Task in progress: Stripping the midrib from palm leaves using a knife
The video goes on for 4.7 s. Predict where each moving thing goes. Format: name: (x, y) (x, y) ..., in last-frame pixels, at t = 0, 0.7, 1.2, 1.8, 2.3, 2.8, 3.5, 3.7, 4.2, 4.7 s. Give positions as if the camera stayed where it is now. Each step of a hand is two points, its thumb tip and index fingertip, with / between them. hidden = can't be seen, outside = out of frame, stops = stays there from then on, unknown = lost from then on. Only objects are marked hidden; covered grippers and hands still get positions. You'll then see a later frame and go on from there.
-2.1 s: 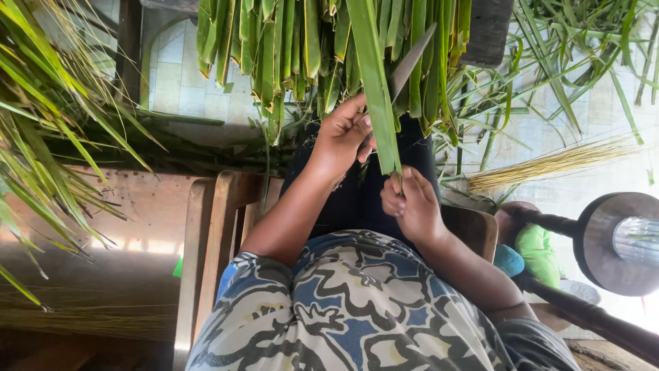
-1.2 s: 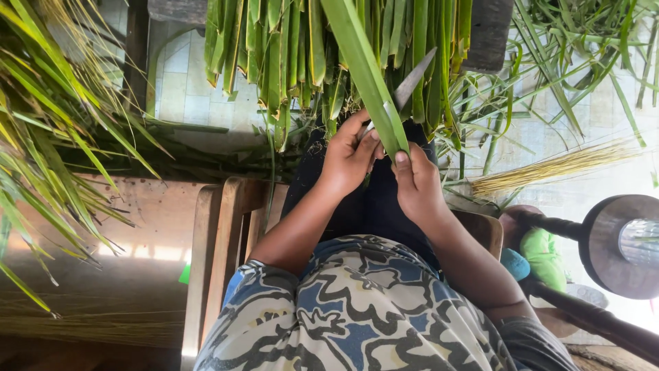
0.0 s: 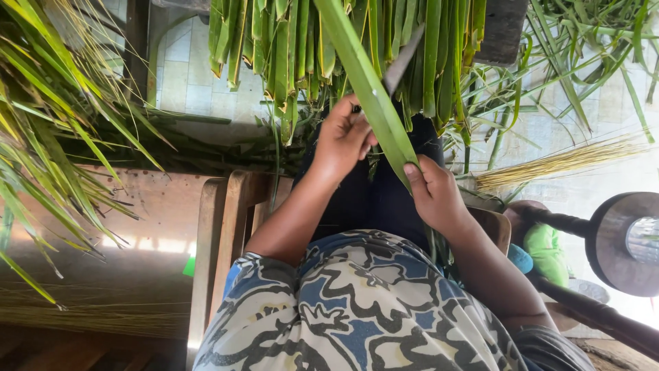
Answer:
knife: (391, 80) (411, 116) (413, 116) (407, 116) (388, 107) (393, 112) (400, 117) (402, 117) (404, 116) (366, 98)
palm leaf with thin midrib: (373, 95) (391, 97) (401, 108) (402, 118) (397, 131) (404, 138) (408, 145) (410, 148) (416, 162) (405, 161)
left hand: (367, 118)/(373, 97) (387, 148)/(399, 113) (391, 145)/(399, 114) (387, 146)/(396, 115) (375, 135)/(382, 103) (379, 141)/(387, 109) (388, 145)/(395, 111) (391, 144)/(396, 112) (391, 142)/(397, 112) (363, 117)/(366, 85)
right hand: (413, 168)/(406, 169) (423, 156)/(413, 168) (434, 171)/(424, 184) (433, 187)/(428, 181) (429, 188)/(421, 201) (426, 175)/(418, 176) (419, 167)/(410, 175) (424, 176)/(417, 193) (434, 199)/(424, 215) (438, 226)/(437, 237)

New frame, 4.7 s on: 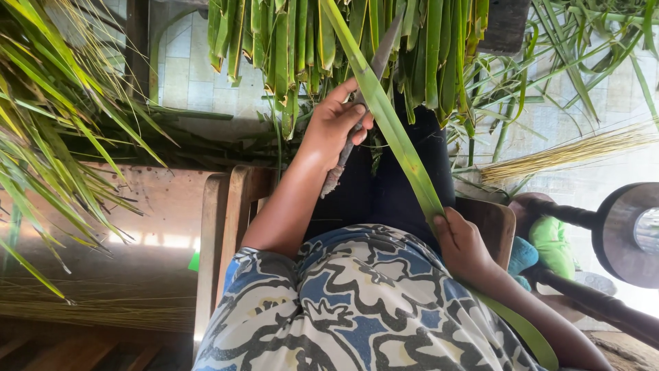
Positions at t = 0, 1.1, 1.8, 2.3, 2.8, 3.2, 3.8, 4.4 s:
knife: (364, 91) (254, 85) (407, 160) (407, 165) (405, 167) (404, 166) (389, 146) (371, 126)
palm leaf with thin midrib: (406, 155) (434, 114) (382, 103) (381, 99) (371, 100) (389, 104) (390, 117) (385, 135)
split green leaf strips: hidden (418, 213) (408, 243) stops
left hand: (362, 110)/(365, 78) (254, 85)/(230, 62) (395, 174)/(411, 139) (391, 182)/(414, 146) (395, 183)/(415, 145) (393, 180)/(412, 145) (383, 161)/(395, 123) (368, 139)/(375, 105)
right hand: (439, 219)/(438, 230) (458, 183)/(454, 185) (421, 158)/(409, 171) (420, 162)/(405, 168) (423, 159)/(411, 171) (422, 165)/(402, 164) (415, 178)/(401, 175) (413, 190)/(400, 188)

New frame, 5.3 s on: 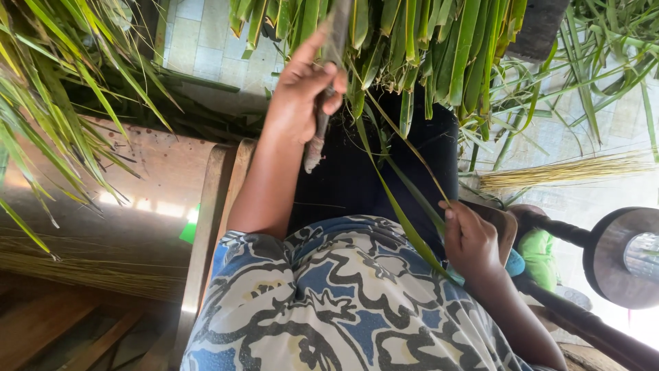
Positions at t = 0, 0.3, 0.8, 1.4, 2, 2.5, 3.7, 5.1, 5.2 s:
knife: (332, 70) (373, 96) (408, 124) (436, 169) (422, 145) (416, 135) (375, 83) (422, 165) (418, 156)
palm leaf with thin midrib: (406, 140) (436, 108) (451, 105) (428, 117) (430, 123) (425, 132) (411, 149) (426, 127) (424, 128)
left hand: (335, 65)/(332, 18) (364, 116)/(372, 67) (395, 147)/(404, 123) (420, 184)/(447, 147) (413, 159)/(431, 122) (409, 149)/(423, 111) (375, 99)/(378, 55) (412, 176)/(437, 144) (407, 169)/(431, 135)
right hand: (451, 214)/(445, 202) (474, 177)/(463, 171) (461, 148)/(446, 150) (454, 159)/(438, 170) (440, 168)/(427, 176) (437, 183)/(424, 192) (447, 232)/(438, 242) (448, 177)/(435, 179) (446, 180)/(433, 182)

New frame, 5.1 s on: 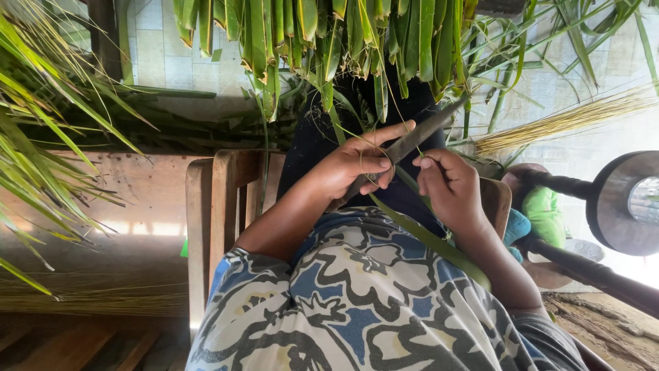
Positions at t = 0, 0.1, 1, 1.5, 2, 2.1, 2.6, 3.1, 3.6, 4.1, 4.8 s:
knife: (397, 150) (392, 143) (359, 107) (331, 88) (314, 82) (344, 99) (401, 149) (382, 130) (316, 87) (304, 87) (392, 136)
palm leaf with thin midrib: (397, 109) (396, 110) (388, 116) (389, 121) (428, 117) (418, 110) (388, 90) (390, 98) (393, 109) (423, 91) (379, 97)
left hand: (389, 164)/(410, 126) (382, 158)/(402, 117) (352, 124)/(363, 81) (326, 105)/(332, 58) (313, 99)/(310, 49) (336, 118)/(344, 82) (398, 159)/(418, 124) (377, 144)/(393, 99) (316, 100)/(314, 44) (308, 104)/(304, 64) (380, 154)/(398, 109)
right hand: (428, 158)/(415, 162) (426, 161)/(414, 165) (436, 188)/(424, 195) (449, 196)/(440, 202) (455, 182)/(444, 189) (451, 171)/(443, 175) (435, 150)/(433, 142) (432, 160)/(430, 151) (455, 171)/(452, 162) (468, 153)/(470, 145) (431, 152)/(423, 148)

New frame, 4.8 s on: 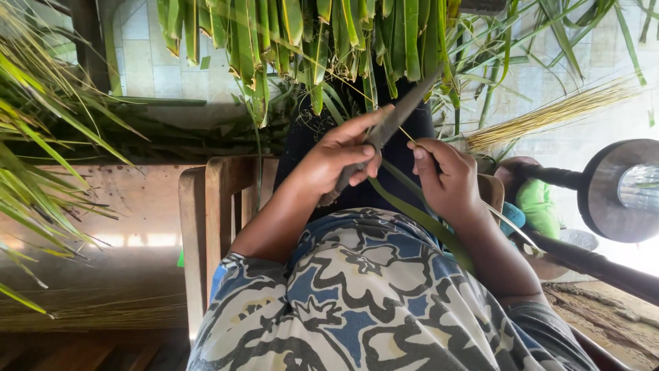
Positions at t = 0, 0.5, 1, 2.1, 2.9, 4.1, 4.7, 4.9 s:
knife: (381, 135) (352, 111) (376, 132) (406, 153) (377, 120) (400, 161) (373, 123) (355, 108)
palm leaf with thin midrib: (366, 97) (383, 101) (379, 98) (367, 87) (377, 100) (381, 95) (387, 114) (383, 119)
left hand: (370, 153)/(385, 108) (350, 134)/(354, 80) (373, 151)/(384, 105) (400, 171)/(418, 120) (375, 139)/(378, 98) (392, 177)/(412, 136) (371, 141)/(379, 98) (359, 129)/(359, 78)
right hand: (420, 149)/(411, 145) (421, 140)/(413, 133) (426, 139)/(420, 134) (431, 131)/(422, 126) (412, 147)/(409, 139) (424, 149)/(413, 154) (408, 160)/(399, 160) (412, 165)/(402, 170)

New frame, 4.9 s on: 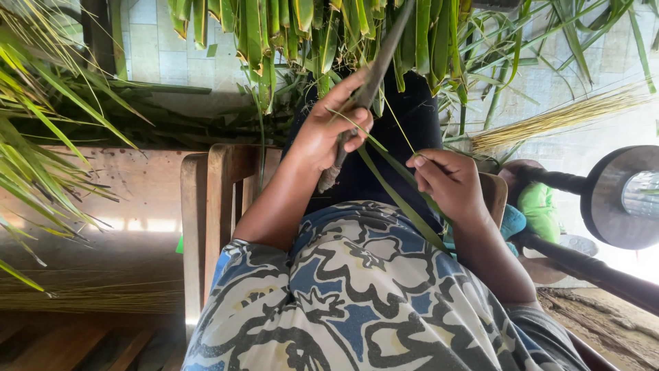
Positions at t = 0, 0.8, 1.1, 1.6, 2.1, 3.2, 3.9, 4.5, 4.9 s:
knife: (364, 98) (399, 141) (359, 106) (389, 133) (384, 120) (374, 112) (384, 124) (398, 146) (407, 145)
palm leaf with thin midrib: (391, 111) (384, 95) (383, 108) (394, 93) (382, 97) (390, 104) (380, 93) (367, 88) (380, 95)
left hand: (367, 119)/(370, 68) (393, 157)/(408, 115) (357, 121)/(363, 79) (382, 152)/(392, 111) (380, 137)/(394, 98) (375, 127)/(381, 82) (378, 142)/(391, 100) (393, 164)/(412, 119) (401, 160)/(414, 114)
right hand: (418, 159)/(408, 164) (417, 137)/(410, 134) (417, 146)/(410, 142) (421, 134)/(414, 132) (424, 137)/(423, 134) (417, 144)/(412, 141) (414, 140)/(409, 137) (417, 131)/(417, 123) (425, 127)/(416, 128)

